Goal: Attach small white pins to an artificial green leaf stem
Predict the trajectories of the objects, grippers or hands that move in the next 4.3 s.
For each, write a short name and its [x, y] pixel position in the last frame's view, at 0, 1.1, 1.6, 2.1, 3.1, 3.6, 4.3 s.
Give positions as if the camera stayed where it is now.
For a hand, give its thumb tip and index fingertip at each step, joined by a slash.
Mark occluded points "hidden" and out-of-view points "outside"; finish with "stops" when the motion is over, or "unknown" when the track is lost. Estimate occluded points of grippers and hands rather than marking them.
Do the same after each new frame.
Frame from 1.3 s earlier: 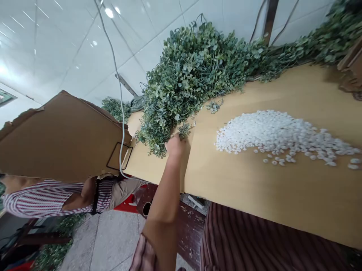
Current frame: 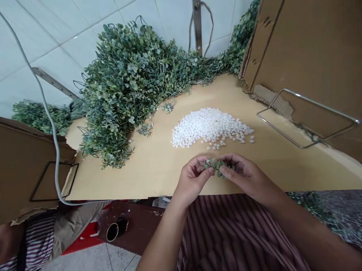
green artificial leaf sprig: [217, 166] [210, 170] [213, 171] [220, 178] [226, 176] stops
left hand: [221, 170]/[213, 161] [197, 164]/[195, 159] unknown
right hand: [217, 167]/[216, 163] [221, 168]/[217, 165] [212, 174]/[209, 170] [221, 172]/[217, 172] [225, 169]/[225, 173] stops

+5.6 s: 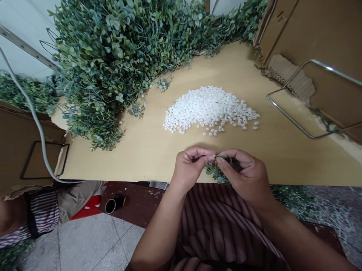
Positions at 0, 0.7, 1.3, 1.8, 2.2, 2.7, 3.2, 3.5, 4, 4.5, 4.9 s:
small white pin: [214, 156] [219, 150] [266, 153] [234, 162] [233, 160] hidden hidden hidden hidden hidden hidden
left hand: [222, 158]/[214, 155] [216, 155]/[214, 150] [211, 163]/[214, 161] [217, 167]/[214, 157] [219, 163]/[214, 156] [209, 155]/[210, 159] [203, 134]/[206, 135] [221, 150]/[212, 148] [222, 154]/[216, 150] [219, 156]/[215, 150] [217, 158]/[216, 152]
right hand: [217, 159]/[215, 159] [220, 153]/[220, 153] [232, 157]/[238, 143] [220, 165]/[216, 161] [214, 166]/[213, 159] [224, 155]/[221, 159] [225, 154]/[226, 165] [221, 155]/[223, 166] [220, 155]/[219, 165] [218, 158]/[220, 168] [218, 159]/[221, 169]

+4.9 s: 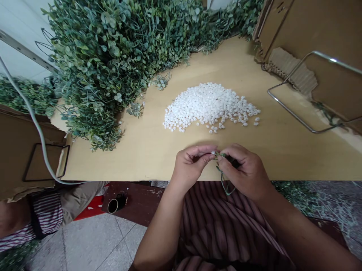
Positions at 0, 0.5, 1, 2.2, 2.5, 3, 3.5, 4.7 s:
green artificial leaf sprig: [225, 167] [225, 168] [225, 169] [225, 169] [224, 168] [222, 163] [227, 173] [211, 165]
small white pin: [213, 153] [213, 153] [213, 153] [216, 156] [217, 154] [222, 153] [233, 172] hidden
left hand: [218, 156]/[217, 150] [216, 156]/[217, 150] [217, 156]/[217, 150] [221, 156]/[217, 155] [221, 155]/[219, 154] [212, 151]/[217, 141] [209, 155]/[214, 155] [194, 147]/[197, 147]
right hand: [219, 157]/[222, 167] [221, 157]/[224, 167] [221, 157]/[225, 167] [221, 158]/[224, 168] [218, 156]/[220, 165] [222, 156]/[217, 156] [233, 185]/[222, 177] [204, 153]/[202, 156]

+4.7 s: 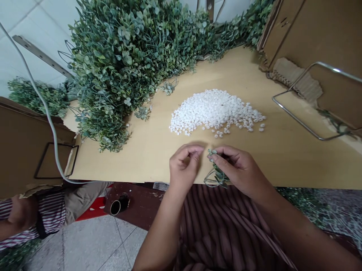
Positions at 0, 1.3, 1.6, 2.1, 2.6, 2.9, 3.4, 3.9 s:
green artificial leaf sprig: [217, 169] [214, 171] [215, 173] [216, 176] stops
small white pin: hidden [203, 145] [204, 150] [206, 154] [207, 153] [208, 154] [208, 157] [211, 156]
left hand: [200, 150]/[202, 150] [204, 147]/[205, 141] [209, 151]/[206, 149] [210, 157]/[209, 150] [212, 156]/[208, 151] [213, 157]/[209, 151] [212, 158]/[208, 153] [217, 156]/[212, 153]
right hand: [210, 156]/[207, 160] [209, 156]/[209, 162] [210, 157]/[210, 165] [213, 161]/[218, 171] [214, 161]/[216, 170] [214, 160]/[217, 169] stops

